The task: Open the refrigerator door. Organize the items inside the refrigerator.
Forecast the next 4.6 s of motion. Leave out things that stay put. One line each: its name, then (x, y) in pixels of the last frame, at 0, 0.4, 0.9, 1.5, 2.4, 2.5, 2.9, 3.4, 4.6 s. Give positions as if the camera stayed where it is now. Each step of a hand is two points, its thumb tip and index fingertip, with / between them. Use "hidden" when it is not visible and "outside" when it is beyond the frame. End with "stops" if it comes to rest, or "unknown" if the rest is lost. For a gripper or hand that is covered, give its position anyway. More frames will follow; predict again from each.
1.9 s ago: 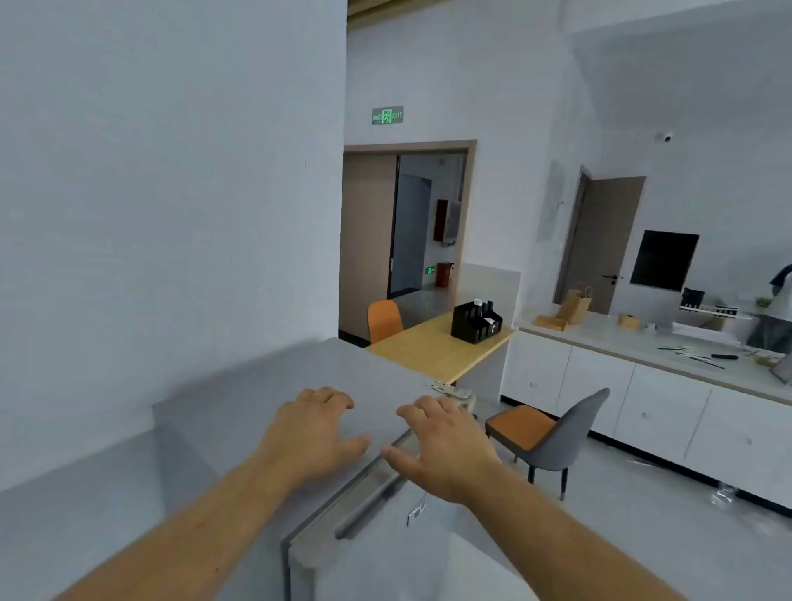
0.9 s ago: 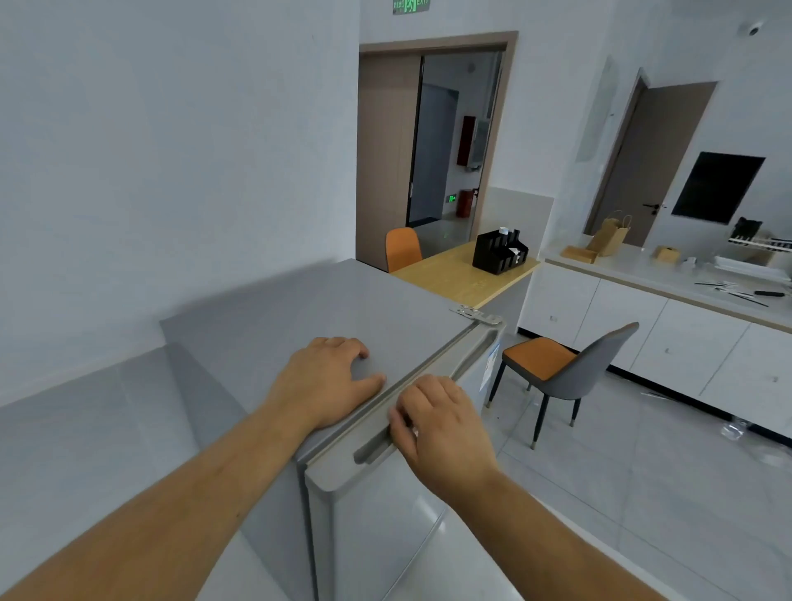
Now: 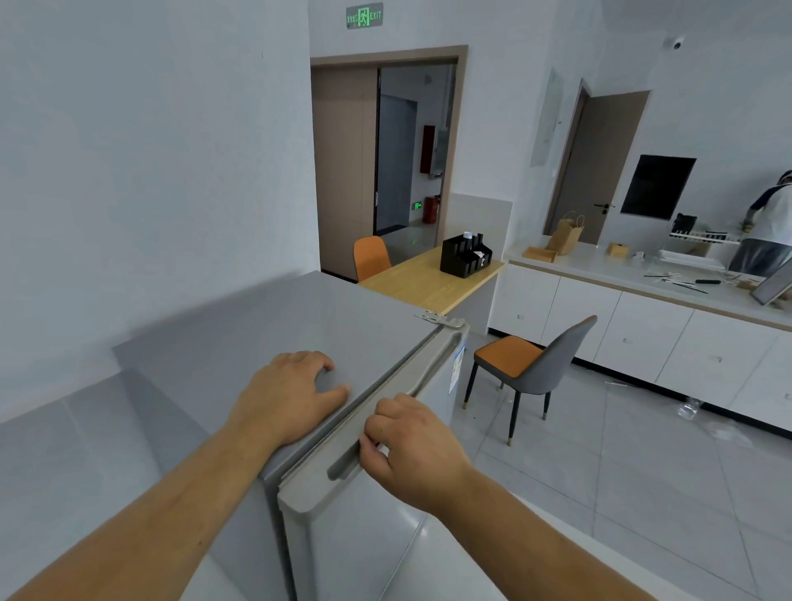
mini fridge door: (369, 496) (388, 500) (421, 490) (484, 503) (543, 495) (546, 490) (547, 478) (552, 471) (503, 425)
left hand: (347, 382)/(331, 364) (347, 382)/(331, 366) (343, 384)/(329, 368) (343, 384)/(327, 371) (344, 385)/(323, 373) (344, 386)/(323, 374) (344, 386)/(327, 373) (347, 383)/(329, 371) (372, 489)/(354, 477)
right hand: (364, 430)/(378, 449) (368, 404)/(384, 399) (407, 438)/(427, 406) (496, 447)/(504, 423) (578, 429)/(593, 408) (580, 426)/(594, 398) (591, 425)/(614, 408) (593, 416)/(608, 388) (374, 459)/(386, 473)

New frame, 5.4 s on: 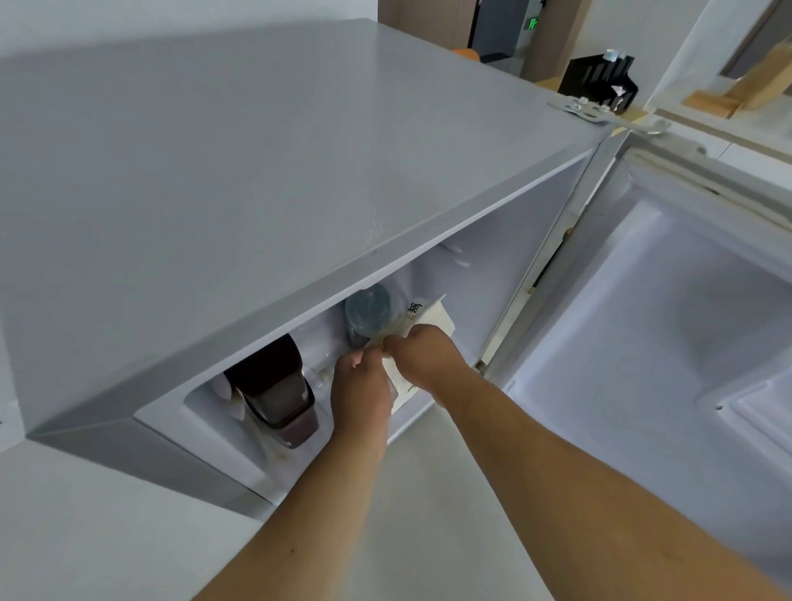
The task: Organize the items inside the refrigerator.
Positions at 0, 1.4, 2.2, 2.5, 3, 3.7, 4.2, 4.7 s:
white milk carton: (415, 347) (428, 324) (420, 317) stops
larger clear plastic cup: (368, 307) (368, 307) (368, 307) (368, 307) (382, 309) (397, 388) (390, 384) (373, 375)
left hand: (377, 345)/(382, 357) (413, 350)/(415, 352) (390, 360)/(403, 356) (343, 306)/(338, 308) (355, 311)/(356, 304) (374, 395)/(373, 396) (375, 392)/(364, 388) (372, 400)/(338, 379)
right hand: (387, 341)/(396, 354) (434, 317)/(437, 315) (454, 301)/(458, 276) (425, 296)/(421, 286) (416, 306)/(405, 298) (426, 378)/(420, 380) (415, 380)/(418, 370) (368, 375)/(361, 352)

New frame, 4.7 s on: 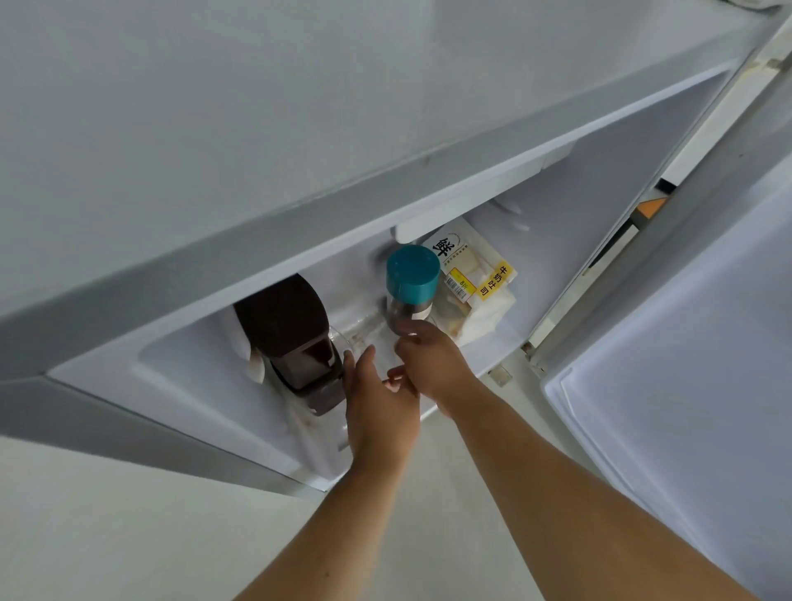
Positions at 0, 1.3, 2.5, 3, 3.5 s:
larger clear plastic cup: (408, 347) (425, 337) (433, 355) stops
dark brown lidded container: (288, 330) (288, 330) (295, 322) (356, 310) (361, 315)
left hand: (406, 374)/(370, 347) (411, 372)/(416, 347) (319, 326)/(356, 331) (396, 309)/(428, 304) (394, 329)/(420, 338)
right hand: (403, 346)/(396, 320) (405, 352)/(424, 303) (321, 294)/(334, 311) (384, 276)/(398, 299) (389, 295)/(407, 324)

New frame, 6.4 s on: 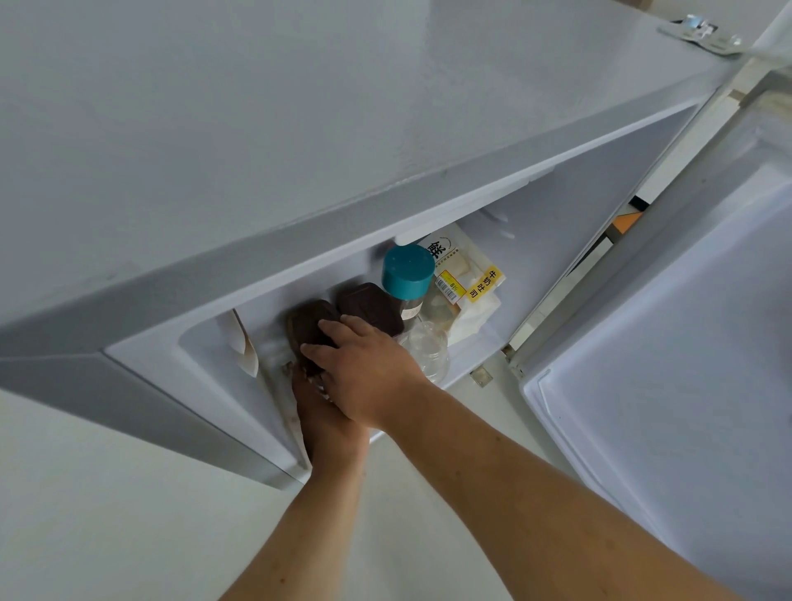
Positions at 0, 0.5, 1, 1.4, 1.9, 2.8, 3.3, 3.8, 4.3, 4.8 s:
larger clear plastic cup: (426, 351) (424, 350) (441, 356) (498, 385) (530, 411) (573, 575) outside outside (185, 567) (189, 528)
small clear cup: hidden (340, 404) (386, 378) hidden hidden (472, 508) outside (202, 586) (152, 540) (159, 517)
dark brown lidded container: (311, 335) (322, 353) stops
right hand: (320, 371)/(306, 340) (415, 348)/(435, 303) (428, 361)/(441, 316) (476, 395)/(495, 351) (503, 418)/(523, 375) (536, 554)/(556, 484) outside/(430, 566) outside/(279, 553) (198, 580)/(212, 512) (189, 552)/(204, 492)

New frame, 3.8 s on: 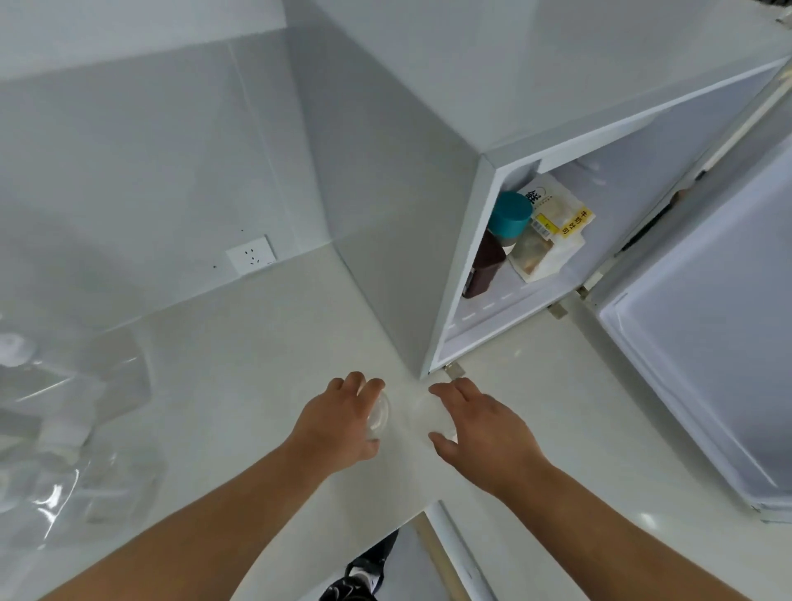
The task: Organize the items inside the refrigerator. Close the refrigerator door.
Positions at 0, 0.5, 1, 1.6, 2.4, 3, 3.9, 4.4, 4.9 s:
mini fridge door: (718, 322) (718, 322) (718, 322) (718, 322) (718, 322) (718, 322) (718, 322) (728, 348) (730, 360)
larger clear plastic cup: (432, 418) (379, 392) (366, 381) (364, 382) (398, 399) hidden hidden hidden hidden
small clear cup: (374, 413) (330, 388) (327, 380) (328, 381) (318, 379) (318, 379) hidden hidden hidden
left hand: (376, 446)/(376, 387) (332, 414)/(336, 362) (323, 406)/(332, 358) (326, 403)/(337, 357) (404, 415)/(389, 372) (623, 399)/(594, 321) outside (706, 75)/(718, 40) (710, 74)/(717, 41)
right hand: (432, 432)/(433, 388) (376, 404)/(379, 366) (361, 394)/(364, 361) (360, 396)/(364, 364) (434, 423)/(450, 377) (635, 370)/(662, 309) outside outside outside

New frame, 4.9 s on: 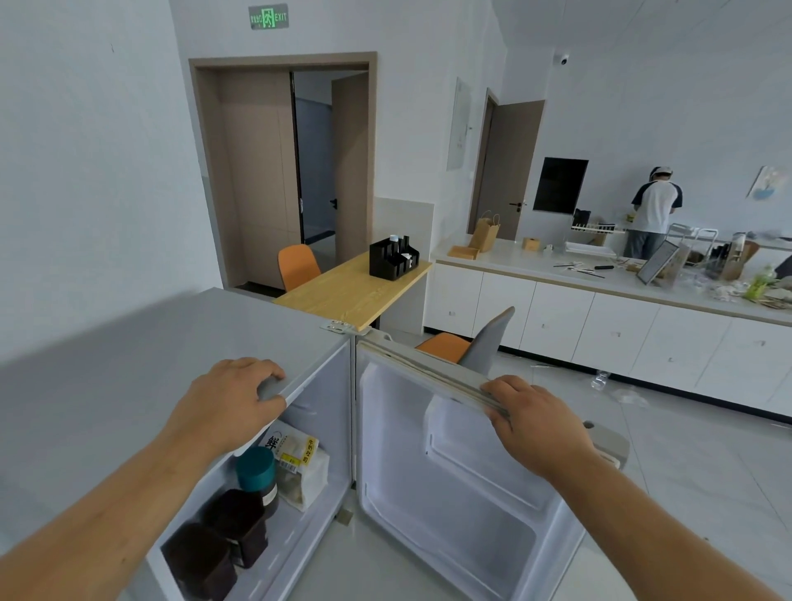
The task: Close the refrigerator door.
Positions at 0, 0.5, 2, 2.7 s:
mini fridge door: (470, 477) (432, 496) (324, 494) (300, 487)
right hand: (490, 405)/(483, 387) (449, 434)/(451, 427) (285, 463)/(294, 479) (257, 448)/(266, 467)

